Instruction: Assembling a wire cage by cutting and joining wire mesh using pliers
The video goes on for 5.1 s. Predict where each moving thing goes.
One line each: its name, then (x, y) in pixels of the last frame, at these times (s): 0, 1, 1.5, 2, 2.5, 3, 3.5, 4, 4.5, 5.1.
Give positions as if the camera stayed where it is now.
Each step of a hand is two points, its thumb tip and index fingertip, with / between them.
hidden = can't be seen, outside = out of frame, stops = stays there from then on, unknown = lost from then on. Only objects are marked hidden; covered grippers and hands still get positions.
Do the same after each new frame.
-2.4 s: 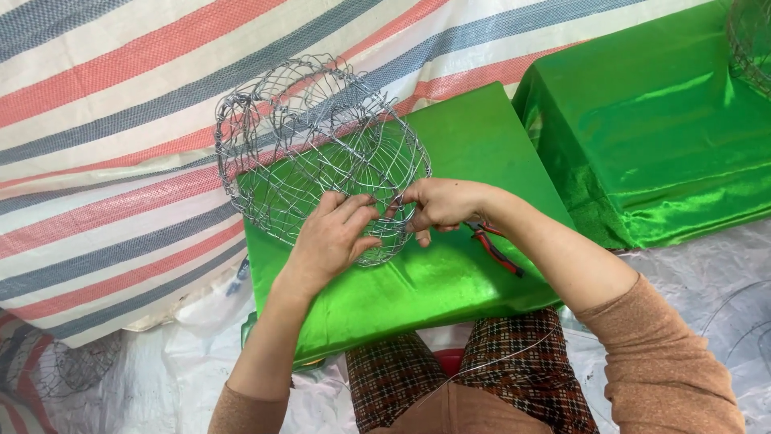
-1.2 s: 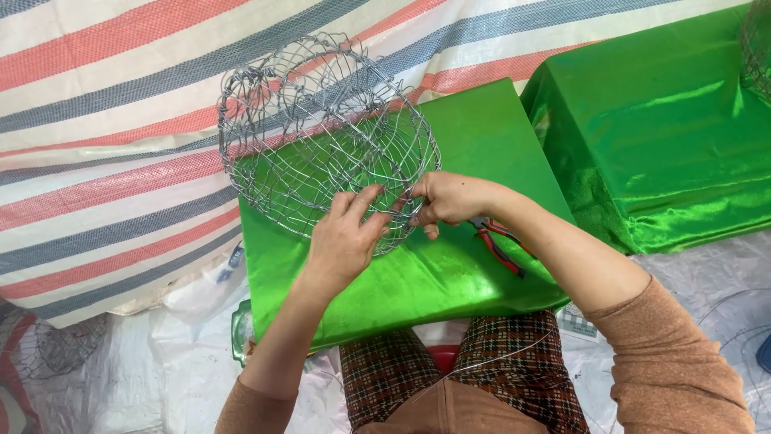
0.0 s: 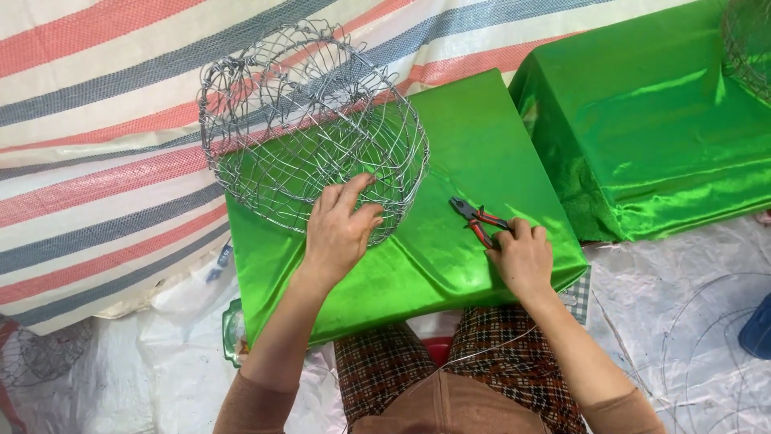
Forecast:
silver wire mesh cage: (313, 133) (312, 133) (313, 131) (302, 128) (298, 125) (300, 126) (302, 128) (303, 127) stops
red-handled pliers: (477, 221) (442, 259) (447, 247) (456, 217) (415, 210) (408, 207) (407, 206) (411, 194) stops
left hand: (382, 214)/(374, 211) (382, 215)/(373, 211) (389, 215)/(382, 213) (364, 207)/(363, 204) (354, 203)/(353, 199) (353, 200)/(354, 197) (353, 205)/(352, 207) (357, 201)/(355, 199) stops
right hand: (492, 257)/(501, 240) (464, 315)/(451, 295) (469, 299)/(453, 281) (490, 264)/(470, 248) (446, 246)/(436, 233) (428, 237)/(417, 224) (413, 219)/(412, 215) (410, 204)/(414, 201) (418, 202)/(422, 205) (415, 203)/(412, 204)

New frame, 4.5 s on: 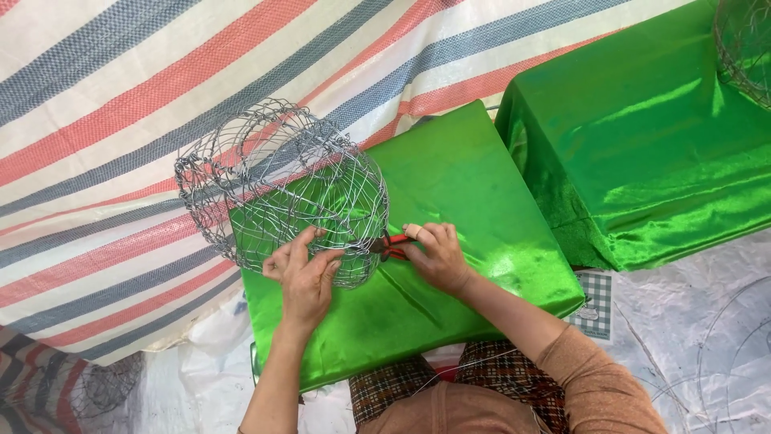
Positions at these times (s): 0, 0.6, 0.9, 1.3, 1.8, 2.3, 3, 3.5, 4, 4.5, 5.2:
silver wire mesh cage: (283, 193) (282, 190) (285, 189) (288, 188) (293, 187) (276, 187) (277, 194) (275, 193) (298, 196) (306, 199) (306, 205)
red-handled pliers: (393, 245) (391, 243) (393, 245) (395, 246) (405, 248) (436, 250) (389, 266) (416, 273) (394, 245) (400, 258) (408, 269)
left hand: (339, 256)/(340, 252) (335, 258)/(338, 253) (340, 259)/(342, 255) (342, 258)/(345, 257) (354, 255)/(345, 258) (337, 253)/(314, 238) (327, 272)/(317, 252) (321, 269)/(315, 247) (355, 278)/(347, 259) (367, 287)/(361, 275) (355, 294)/(365, 283)
right hand: (399, 244)/(403, 247) (395, 246)/(393, 247) (394, 248)/(395, 248) (394, 249)/(395, 247) (412, 251)/(412, 250) (451, 285)/(440, 267) (409, 290)/(388, 278) (437, 312)/(427, 304) (421, 263)/(428, 261) (418, 275)/(426, 274) (423, 286)/(422, 290)

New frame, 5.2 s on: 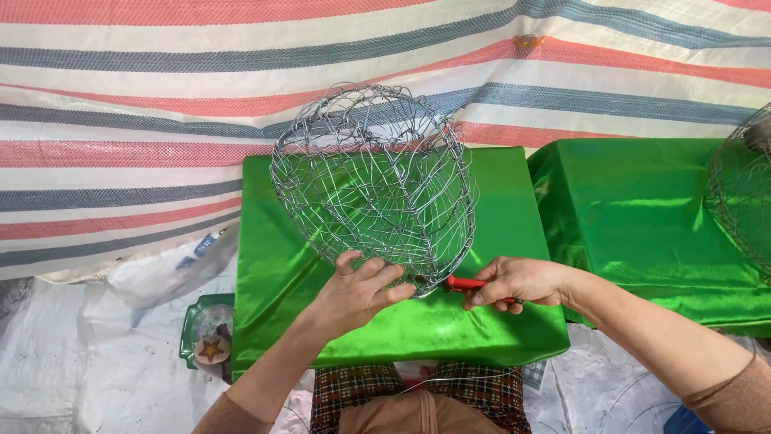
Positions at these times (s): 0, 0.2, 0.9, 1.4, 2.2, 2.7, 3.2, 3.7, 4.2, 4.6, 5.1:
silver wire mesh cage: (373, 189) (376, 190) (374, 194) (401, 188) (384, 153) (383, 147) stops
red-handled pliers: (458, 285) (459, 290) (467, 309) (480, 313) (492, 286) (462, 279) (470, 288) stops
left hand: (393, 293)/(411, 286) (399, 296)/(409, 287) (393, 291)/(403, 290) (416, 275)/(419, 286) (399, 222)/(400, 191) (402, 207)/(399, 196) (404, 208)/(397, 203) (406, 210)/(400, 206) stops
right hand: (473, 305)/(464, 307) (476, 311)/(466, 313) (487, 334)/(477, 334) (499, 336)/(482, 334) (491, 314)/(496, 302) (459, 277)/(473, 255) (412, 226)/(439, 206) (417, 227)/(428, 210) (415, 232)/(434, 211) (414, 234)/(425, 217) (417, 236)/(425, 217)

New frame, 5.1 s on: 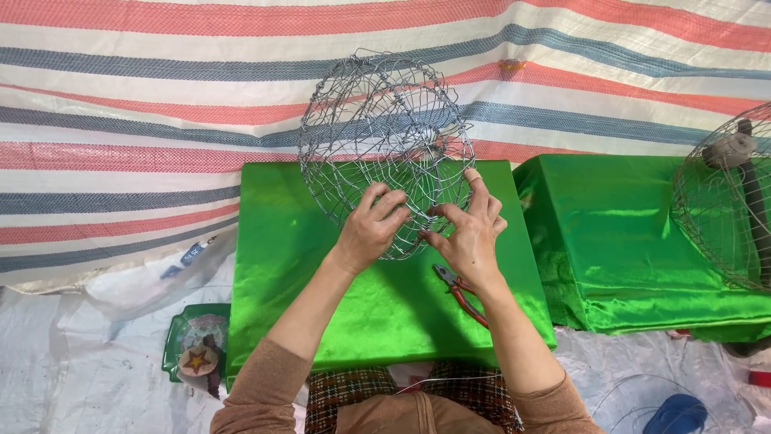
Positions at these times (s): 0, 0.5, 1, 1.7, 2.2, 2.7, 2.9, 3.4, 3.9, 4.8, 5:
silver wire mesh cage: (387, 154) (388, 156) (388, 155) (393, 155) (396, 155) (400, 155) (399, 156) (404, 156) stops
left hand: (412, 215)/(403, 213) (422, 221)/(405, 217) (416, 221)/(401, 221) (429, 225)/(410, 224) (424, 227)/(409, 230) (423, 225)/(412, 228) (425, 223)/(414, 224) (424, 224)/(411, 230) (414, 225)/(402, 225) (407, 223)/(396, 228) (413, 217)/(404, 224)
right hand: (422, 235)/(430, 217) (424, 238)/(434, 220) (423, 235)/(427, 222) (427, 238)/(433, 225) (428, 240)/(433, 225) (431, 240)/(436, 230) (447, 242)/(458, 223) (435, 251)/(435, 232) (420, 240)/(424, 223) (420, 236)/(426, 238) (426, 232)/(430, 226)

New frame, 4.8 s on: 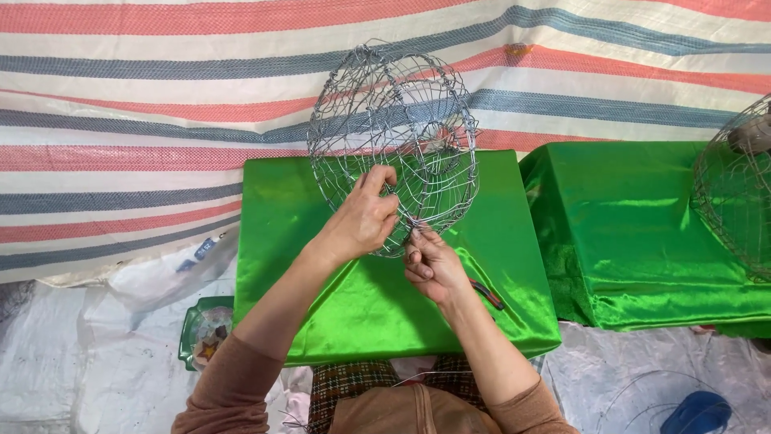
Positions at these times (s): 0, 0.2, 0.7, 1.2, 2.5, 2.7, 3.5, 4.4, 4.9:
silver wire mesh cage: (393, 148) (393, 145) (392, 147) (396, 148) (397, 141) (400, 141) (403, 153) (398, 178) (397, 177)
left hand: (396, 218)/(384, 224) (402, 212)/(392, 219) (418, 210)/(396, 213) (405, 221)/(391, 218) (415, 207)/(405, 210) (416, 210)/(408, 215) (425, 225)/(410, 212) (426, 202)/(415, 208) (448, 261)/(433, 226)
right hand: (412, 230)/(418, 233) (418, 226)/(421, 221) (421, 231)/(425, 220) (422, 231)/(426, 224) (436, 218)/(440, 224) (440, 219)/(443, 226) (456, 225)/(448, 212) (444, 241)/(468, 202) (449, 225)/(462, 207)

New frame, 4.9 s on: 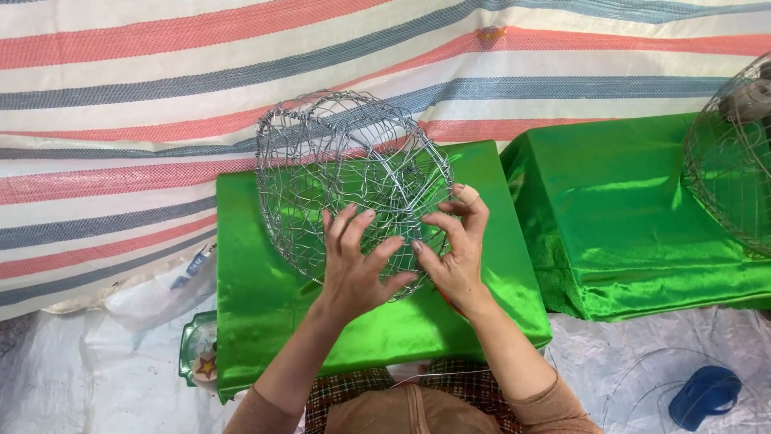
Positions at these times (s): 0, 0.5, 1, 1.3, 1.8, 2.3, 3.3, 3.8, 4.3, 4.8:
left hand: (418, 274)/(398, 240) (425, 268)/(395, 224) (426, 270)/(401, 235) (427, 268)/(400, 237) (428, 274)/(401, 243) (420, 277)/(392, 247) stops
right hand: (413, 239)/(425, 218) (421, 229)/(433, 222) (440, 228)/(439, 217) (424, 194)/(417, 179) (422, 200)/(426, 197) (416, 203)/(419, 197) (408, 192)/(414, 196) (412, 201)/(419, 206) (423, 193)/(430, 199) (438, 240)/(435, 231)

